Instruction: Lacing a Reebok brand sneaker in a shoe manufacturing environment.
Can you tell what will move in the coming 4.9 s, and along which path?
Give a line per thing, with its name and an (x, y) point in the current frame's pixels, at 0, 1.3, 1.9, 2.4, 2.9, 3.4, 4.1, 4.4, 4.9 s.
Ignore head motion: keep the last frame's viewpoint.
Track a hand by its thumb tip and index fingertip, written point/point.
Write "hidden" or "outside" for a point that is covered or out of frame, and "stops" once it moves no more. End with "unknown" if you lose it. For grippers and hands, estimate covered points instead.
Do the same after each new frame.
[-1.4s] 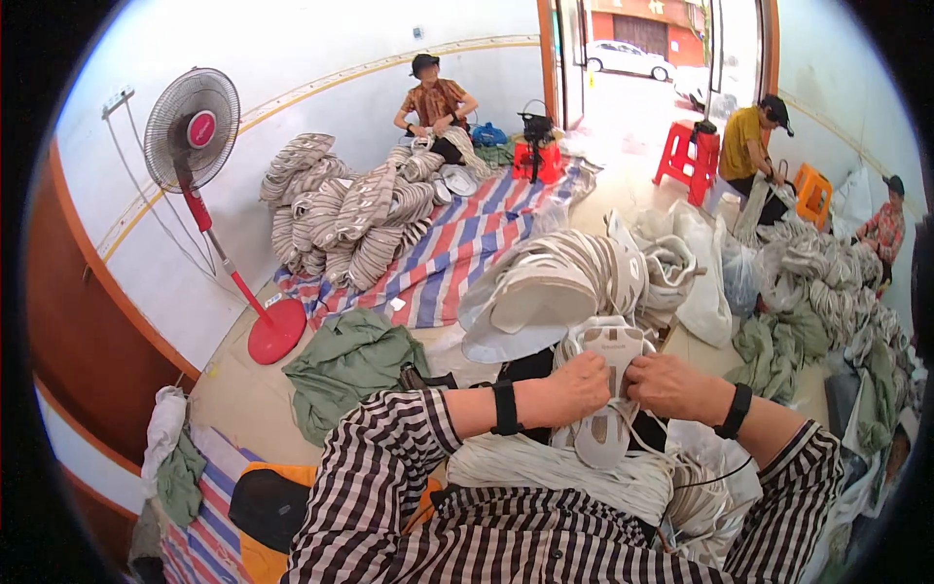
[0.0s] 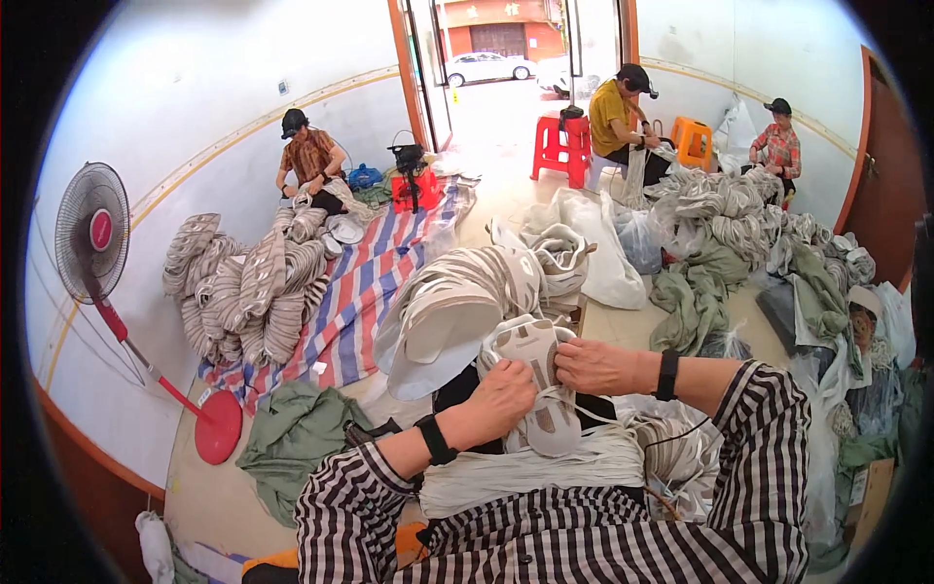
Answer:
flat white shoelace: (549, 397) (510, 402) (541, 399) (541, 397) (542, 393) (543, 394) (550, 387) (550, 384) (540, 389)
left hand: (522, 401)/(521, 397) (502, 389)/(497, 385) (533, 386)/(533, 384) (591, 546)/(620, 546) (763, 432)/(750, 433) (584, 288)/(579, 276) (521, 384)/(519, 379) (497, 389)/(497, 386) (433, 393)/(435, 390)
right hand: (571, 382)/(572, 376) (522, 367)/(527, 361) (532, 367)/(536, 363) (260, 462)/(263, 453) (563, 358)/(565, 364) (594, 424)/(590, 415) (649, 331)/(636, 334) (646, 344)/(637, 350) (596, 410)/(600, 400)

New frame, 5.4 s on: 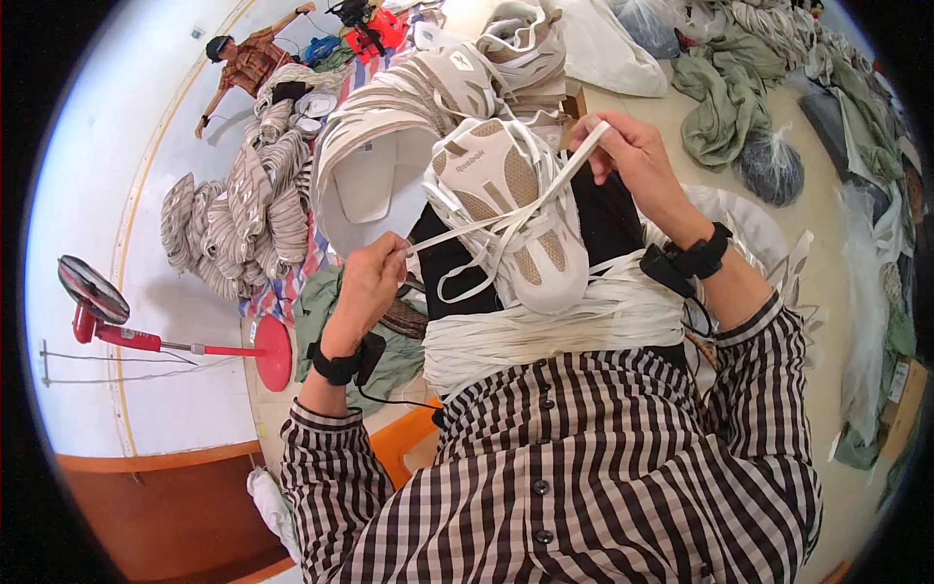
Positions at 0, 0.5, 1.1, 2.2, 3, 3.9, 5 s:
flat white shoelace: (525, 218) (528, 213) (524, 215) (516, 217) (517, 219) (506, 221) (519, 212)
left hand: (403, 254)/(405, 254) (509, 243)/(501, 237) (500, 230)/(488, 226) (464, 234)/(456, 227) (364, 278)/(361, 278) (401, 277)/(395, 264) (477, 240)/(473, 236)
right hand: (591, 123)/(574, 142) (592, 124)/(575, 147) (601, 127)/(578, 150) (610, 125)/(579, 151) (585, 177)/(567, 187) (548, 207)/(546, 195) (745, 32)/(733, 27)

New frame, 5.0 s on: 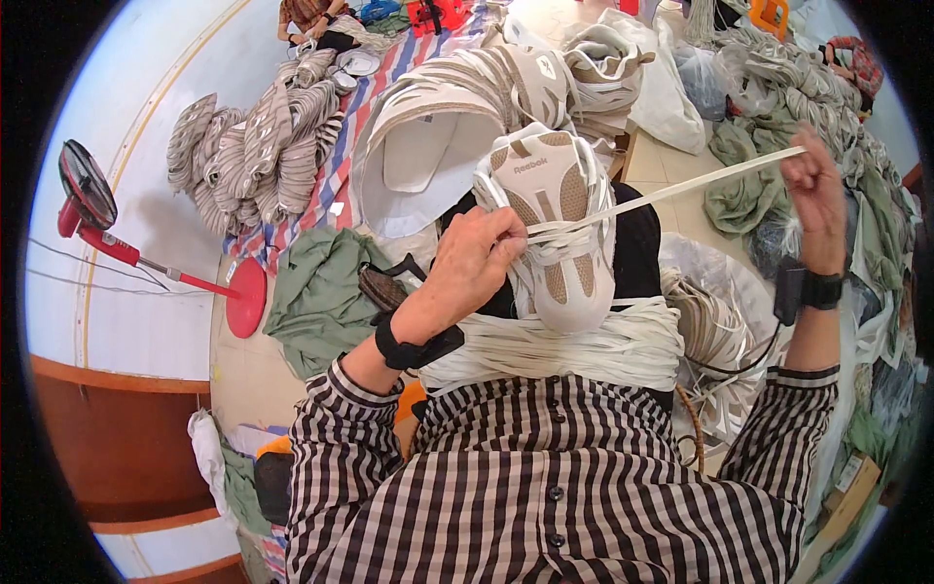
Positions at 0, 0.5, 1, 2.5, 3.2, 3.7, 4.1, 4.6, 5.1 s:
left hand: (517, 244)/(513, 239) (525, 245)/(533, 221) (522, 236)/(530, 226) (498, 214)/(495, 213) (520, 215)/(520, 202) (506, 218)/(514, 206) (482, 219)/(486, 210) (465, 224)/(467, 214) (422, 249)/(423, 236)
right hand: (808, 131)/(799, 122) (845, 84)/(840, 82) (824, 76)/(817, 53) (589, 236)/(591, 218) (592, 237)/(587, 223) (595, 223)/(588, 207) (585, 215)/(583, 208) (591, 213)/(585, 204) (652, 186)/(647, 189)

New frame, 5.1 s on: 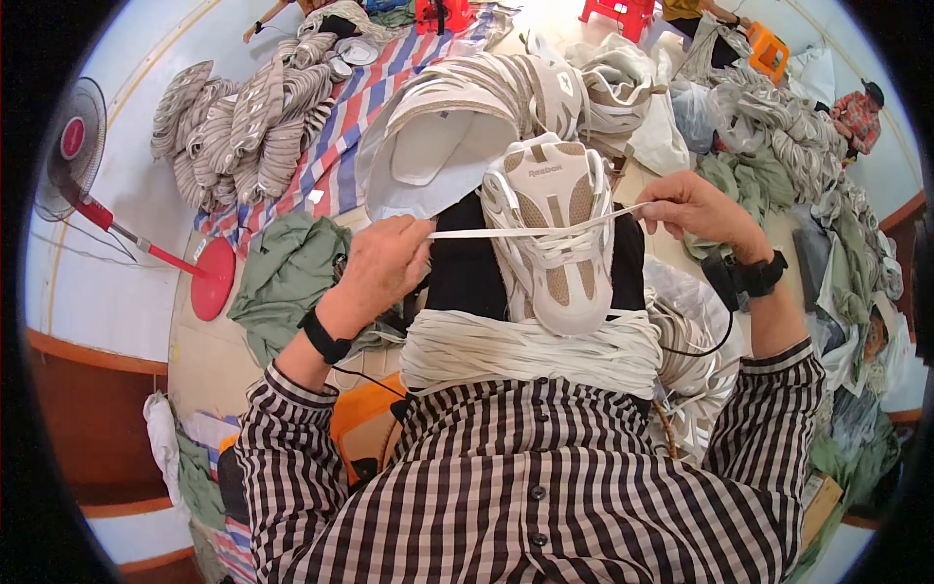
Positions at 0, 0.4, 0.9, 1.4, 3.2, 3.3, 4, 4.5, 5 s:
left hand: (424, 243)/(426, 231) (355, 244)/(353, 245) (245, 256)/(244, 259) (177, 267)/(176, 266) (484, 220)/(489, 212) (491, 221)/(496, 214) (511, 241)/(510, 234) (505, 251)/(513, 237) (527, 234)/(533, 215)
right hand: (651, 209)/(646, 211) (674, 166)/(670, 161) (736, 232)/(740, 229) (842, 224)/(842, 208) (609, 221)/(608, 219) (609, 223)/(608, 221) (611, 232)/(611, 226) (624, 223)/(613, 213) (618, 221)/(610, 211)

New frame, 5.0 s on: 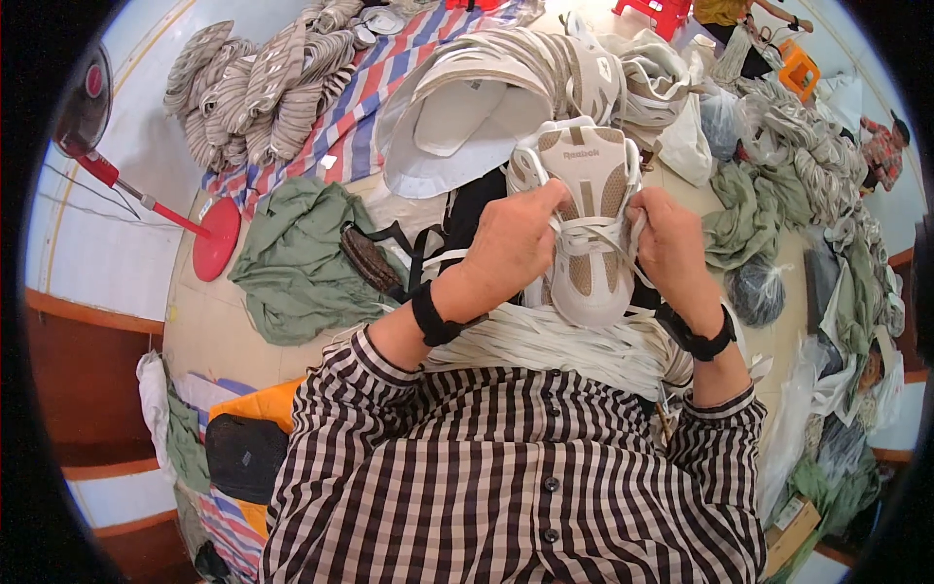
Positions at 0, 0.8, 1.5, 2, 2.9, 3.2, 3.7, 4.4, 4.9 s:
white and beige Reebok sneaker upper: (587, 222) (584, 226) (585, 225) (584, 226) (616, 263) (616, 263) (615, 228) (602, 226) (602, 226)
flat white shoelace: (588, 232) (589, 236) (588, 235) (591, 236) (614, 261) (606, 243) (600, 228) (612, 226) (599, 221)
left hand: (553, 218)/(563, 199) (552, 225)/(555, 212) (544, 229)/(544, 220) (562, 217)/(549, 213) (679, 520)/(684, 507) (896, 372)/(907, 336) (569, 218)/(566, 207) (549, 191)/(545, 186) (385, 184)/(387, 177)
right hand: (647, 216)/(640, 205) (642, 220)/(641, 214) (642, 223)/(642, 218) (616, 203)/(619, 200) (445, 148)/(430, 127) (654, 289)/(652, 274) (675, 258)/(678, 261) (735, 230)/(718, 240) (664, 220)/(658, 240)

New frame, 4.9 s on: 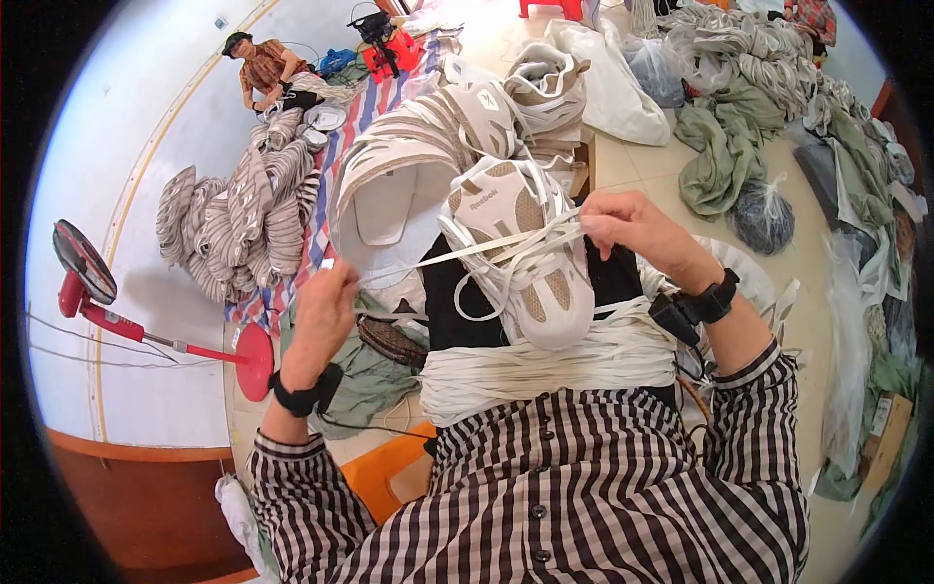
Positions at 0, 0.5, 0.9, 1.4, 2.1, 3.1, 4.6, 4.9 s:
white and beige Reebok sneaker upper: (525, 254) (517, 251) (512, 251) (516, 249) (526, 251) (521, 248) (533, 256) (546, 270)
flat white shoelace: (531, 245) (526, 248) (520, 251) (525, 249) (532, 243) (531, 241) (549, 260) (549, 260)
left hand: (351, 286)/(350, 280) (328, 325)/(329, 322) (500, 292)/(494, 277) (481, 272)/(485, 267) (501, 279)/(509, 266) (495, 270)/(495, 239) (506, 194)/(491, 171) (554, 198)/(533, 176)
right hand: (587, 216)/(595, 236) (563, 231)/(557, 217) (543, 235)/(539, 221) (549, 216)/(549, 207) (747, 100)/(736, 89) (754, 53)/(744, 22) (535, 166)/(526, 168) (566, 173)/(549, 177)

